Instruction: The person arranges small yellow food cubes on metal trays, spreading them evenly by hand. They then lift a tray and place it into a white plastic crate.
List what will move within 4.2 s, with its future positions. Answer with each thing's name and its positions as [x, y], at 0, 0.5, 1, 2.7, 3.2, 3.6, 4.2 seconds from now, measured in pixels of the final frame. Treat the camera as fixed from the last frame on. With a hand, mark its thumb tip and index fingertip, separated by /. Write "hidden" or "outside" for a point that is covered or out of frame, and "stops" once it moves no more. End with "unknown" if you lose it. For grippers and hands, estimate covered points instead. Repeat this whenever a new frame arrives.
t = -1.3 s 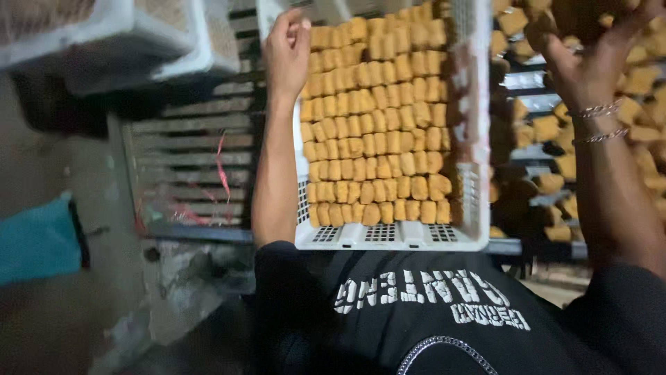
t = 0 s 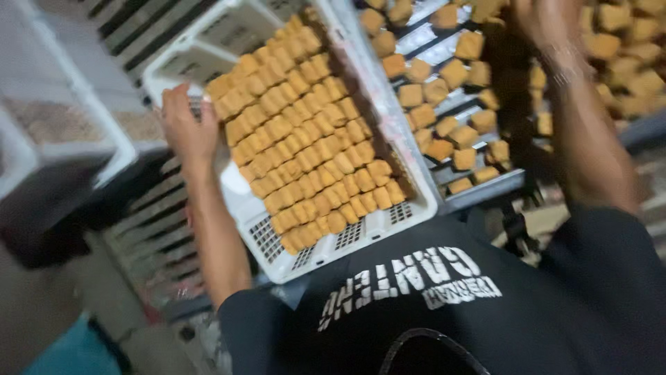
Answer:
white plastic crate filled with yellow cubes: [297, 141] [281, 114] [298, 109] [285, 139] [285, 136] [287, 137] [302, 121]
left hand: [211, 105]/[190, 89] [184, 77]/[155, 66] [188, 86]/[159, 72] [198, 150]/[170, 138] [194, 153]/[168, 142] [199, 150]/[172, 140] [210, 125]/[182, 115]

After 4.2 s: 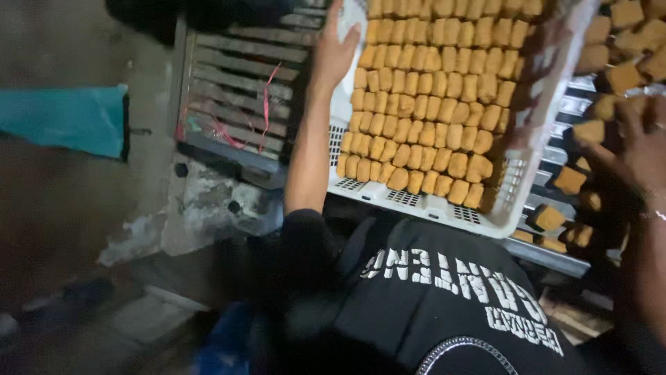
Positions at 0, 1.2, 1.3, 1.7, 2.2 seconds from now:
white plastic crate filled with yellow cubes: [442, 94] [409, 88] stops
left hand: [356, 28]/outside [465, 126]/[480, 106] [482, 125]/[498, 104] [532, 127]/[549, 103] [624, 147]/outside
right hand: [581, 144]/[620, 111] [479, 87]/[489, 56] [486, 86]/[496, 57] [499, 94]/[512, 55] [539, 247]/[641, 215]

